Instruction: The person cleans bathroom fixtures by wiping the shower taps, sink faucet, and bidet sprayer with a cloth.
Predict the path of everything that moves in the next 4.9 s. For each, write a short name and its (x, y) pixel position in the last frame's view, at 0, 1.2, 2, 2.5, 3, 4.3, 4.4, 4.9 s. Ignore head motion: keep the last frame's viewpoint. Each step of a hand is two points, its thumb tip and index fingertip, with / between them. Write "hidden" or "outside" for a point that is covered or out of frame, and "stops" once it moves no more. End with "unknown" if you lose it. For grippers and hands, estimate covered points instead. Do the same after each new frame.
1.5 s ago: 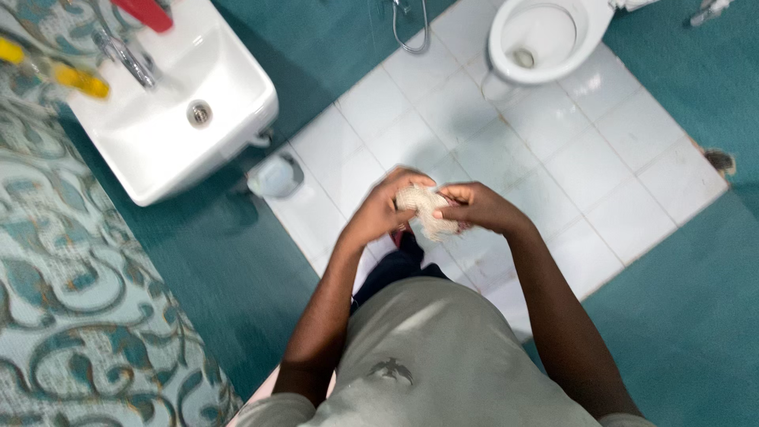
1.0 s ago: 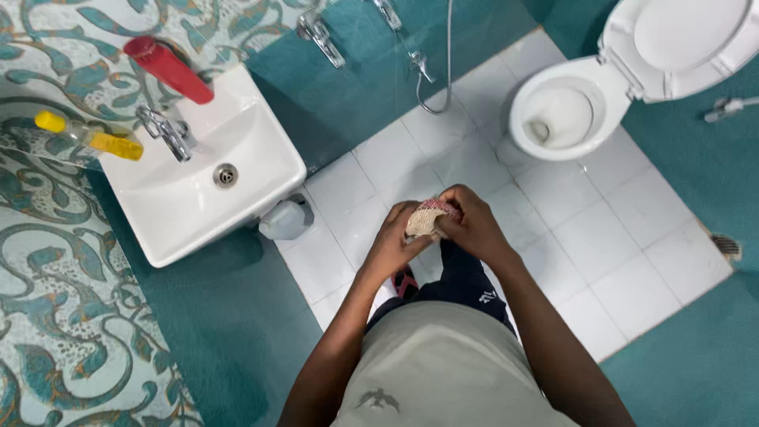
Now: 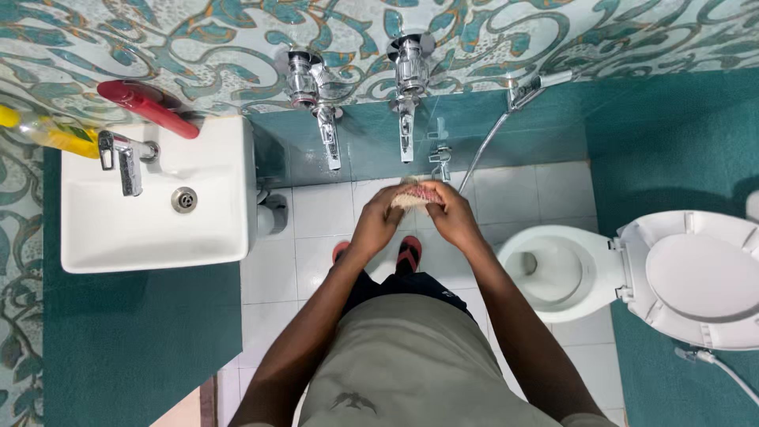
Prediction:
beige cloth with red stripe: (414, 196) (418, 136) (416, 141) (417, 147) (423, 159) (422, 114) (422, 126) (418, 126)
left hand: (401, 209)/(410, 183) (413, 131)/(412, 126) (412, 172)/(417, 151) (410, 146)/(406, 129) (412, 145)/(411, 137) (413, 129)/(399, 121) (416, 136)/(399, 129) (413, 132)/(398, 122)
right hand: (428, 204)/(423, 183) (425, 128)/(420, 122) (432, 165)/(423, 143) (421, 134)/(420, 127) (426, 139)/(419, 137) (424, 118)/(429, 118) (424, 123)/(428, 121) (423, 125)/(422, 119)

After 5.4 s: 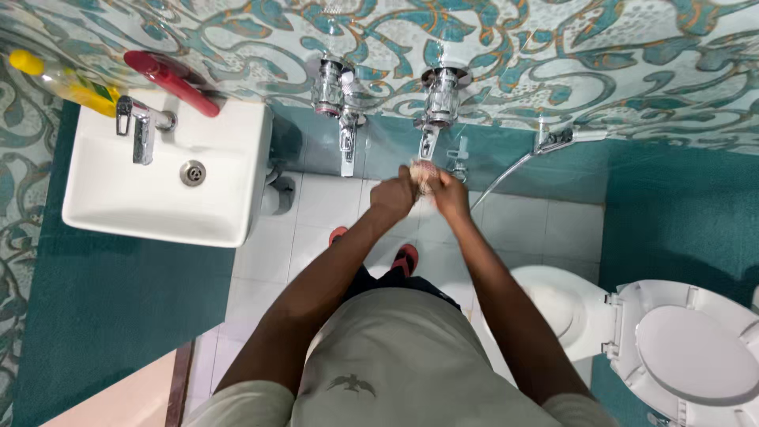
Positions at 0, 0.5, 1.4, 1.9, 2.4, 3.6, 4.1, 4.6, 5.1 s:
beige cloth with red stripe: (423, 176) (411, 173) (419, 205) (435, 123) hidden (419, 162) (417, 167) (383, 218) (331, 144)
left hand: (415, 186)/(401, 172) (405, 177)/(392, 177) (410, 207)/(393, 203) (427, 139)/(408, 100) (438, 140)/(410, 125) (426, 174)/(399, 166) (432, 178)/(401, 174) (384, 219)/(368, 214) (318, 157)/(307, 121)
right hand: (428, 177)/(427, 170) (421, 167)/(427, 156) (429, 197)/(426, 195) (447, 136)/(466, 116) (432, 124)/(435, 127) (423, 169)/(423, 160) (424, 168)/(422, 164) (389, 215)/(397, 207) (344, 145)/(367, 124)

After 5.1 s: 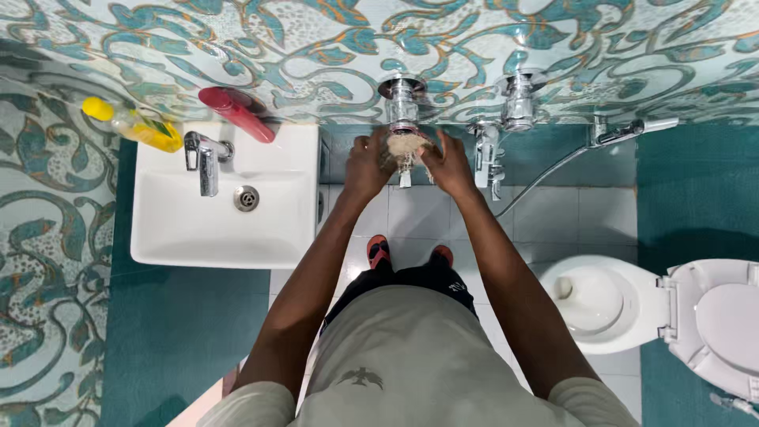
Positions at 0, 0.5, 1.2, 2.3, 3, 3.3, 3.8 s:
beige cloth with red stripe: (406, 147) (405, 150) (404, 155) (404, 175) (407, 198) (414, 180) (391, 164)
left hand: (394, 161)/(383, 127) (405, 138)/(395, 135) (402, 165)/(390, 167) (400, 172)/(402, 167) (404, 196)/(404, 217) (397, 190)/(392, 174) (404, 146)/(395, 118)
right hand: (419, 146)/(437, 123) (420, 134)/(425, 134) (410, 156)/(414, 147) (409, 173)/(417, 157) (414, 202)/(418, 178) (421, 192)/(433, 172) (402, 138)/(402, 135)

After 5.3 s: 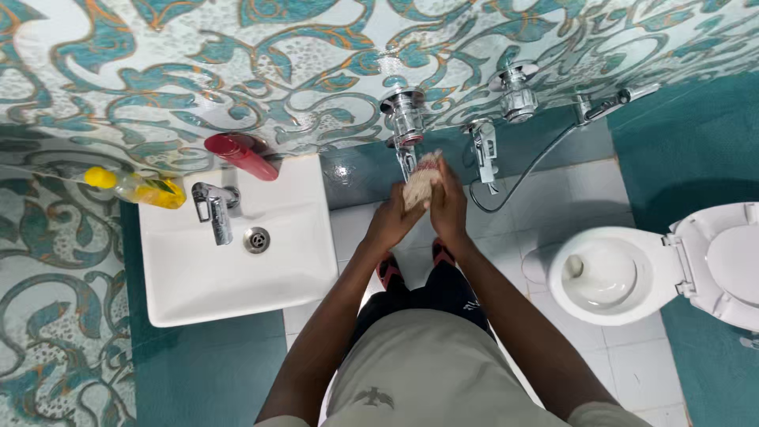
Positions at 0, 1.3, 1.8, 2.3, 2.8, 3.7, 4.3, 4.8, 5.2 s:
beige cloth with red stripe: (421, 183) (408, 106) (419, 111) (414, 128) (403, 113) (411, 106) (419, 102) (429, 201) (470, 169)
left hand: (425, 210)/(407, 192) (427, 145)/(384, 105) (429, 149)/(391, 127) (426, 159)/(388, 136) (412, 146)/(383, 126) (427, 144)/(379, 100) (407, 129)/(383, 103) (434, 218)/(415, 200) (460, 174)/(457, 166)
right hand: (434, 184)/(437, 161) (390, 92)/(388, 102) (401, 108)/(399, 110) (406, 132)/(405, 121) (389, 118)/(392, 112) (393, 110)/(401, 113) (405, 107)/(413, 113) (422, 197)/(423, 185) (498, 169)/(501, 151)

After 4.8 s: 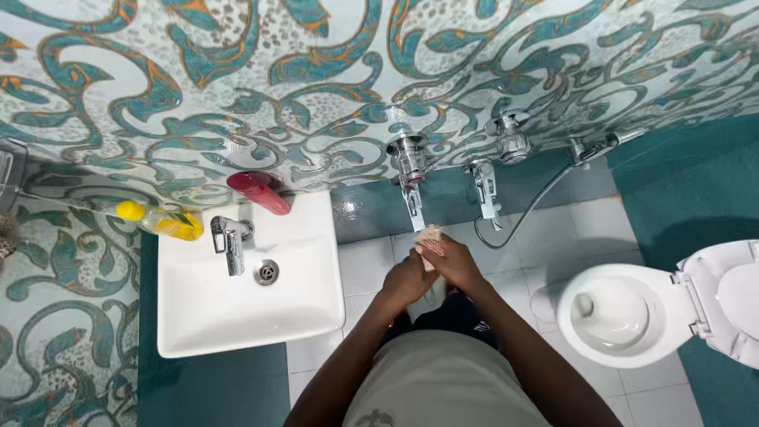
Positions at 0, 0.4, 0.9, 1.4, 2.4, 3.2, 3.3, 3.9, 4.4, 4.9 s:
beige cloth with red stripe: (429, 244) (466, 215) (535, 203) (506, 134) (503, 146) (532, 144) (519, 129) (506, 138) (495, 147) (528, 137)
left hand: (434, 261)/(415, 243) (457, 221)/(455, 213) (541, 210)/(538, 162) (492, 141)/(473, 118) (529, 173)/(476, 137) (527, 172)/(495, 136) (525, 154)/(495, 119) (529, 161)/(474, 146) (515, 171)/(484, 170) (519, 159)/(492, 156)
right hand: (422, 241)/(423, 229) (493, 216)/(496, 197) (570, 212)/(543, 174) (531, 137)/(547, 110) (507, 122)/(480, 141) (529, 152)/(540, 130) (531, 130)/(547, 106) (510, 129)/(485, 146) (508, 143)/(494, 152) (535, 153)/(543, 132)

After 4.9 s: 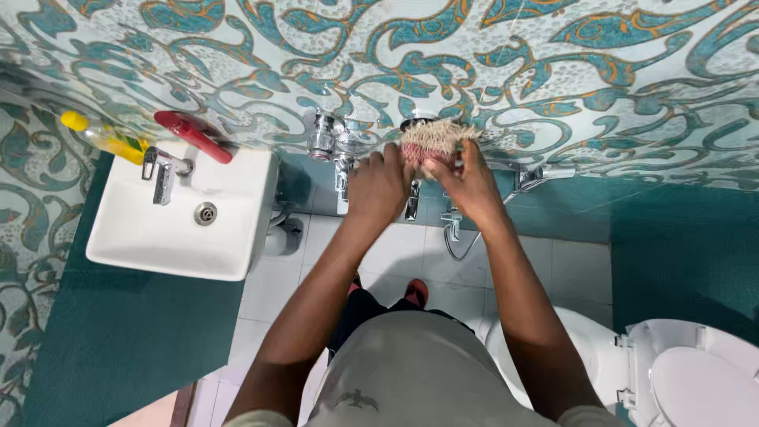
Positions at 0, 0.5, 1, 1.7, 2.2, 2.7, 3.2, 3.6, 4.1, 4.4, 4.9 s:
beige cloth with red stripe: (432, 145) (427, 141) (416, 183) (423, 167) (421, 208) (424, 132) (423, 128) (426, 141) (421, 145) (425, 206) hidden
left hand: (414, 163)/(393, 154) (428, 150)/(397, 144) (415, 194)/(390, 189) (410, 149)/(397, 150) (411, 196)/(401, 196) (431, 169)/(397, 122) (428, 164)/(398, 136) (437, 167)/(408, 148) (416, 172)/(396, 160) (427, 233)/(406, 209) (424, 181)/(408, 178)
right hand: (431, 161)/(458, 144) (432, 155)/(428, 151) (418, 203)/(427, 195) (430, 149)/(445, 151) (425, 190)/(442, 185) (417, 144)/(432, 131) (418, 137)/(422, 131) (418, 120)/(418, 129) (415, 157)/(430, 138) (418, 209)/(422, 207) (422, 176)/(419, 183)

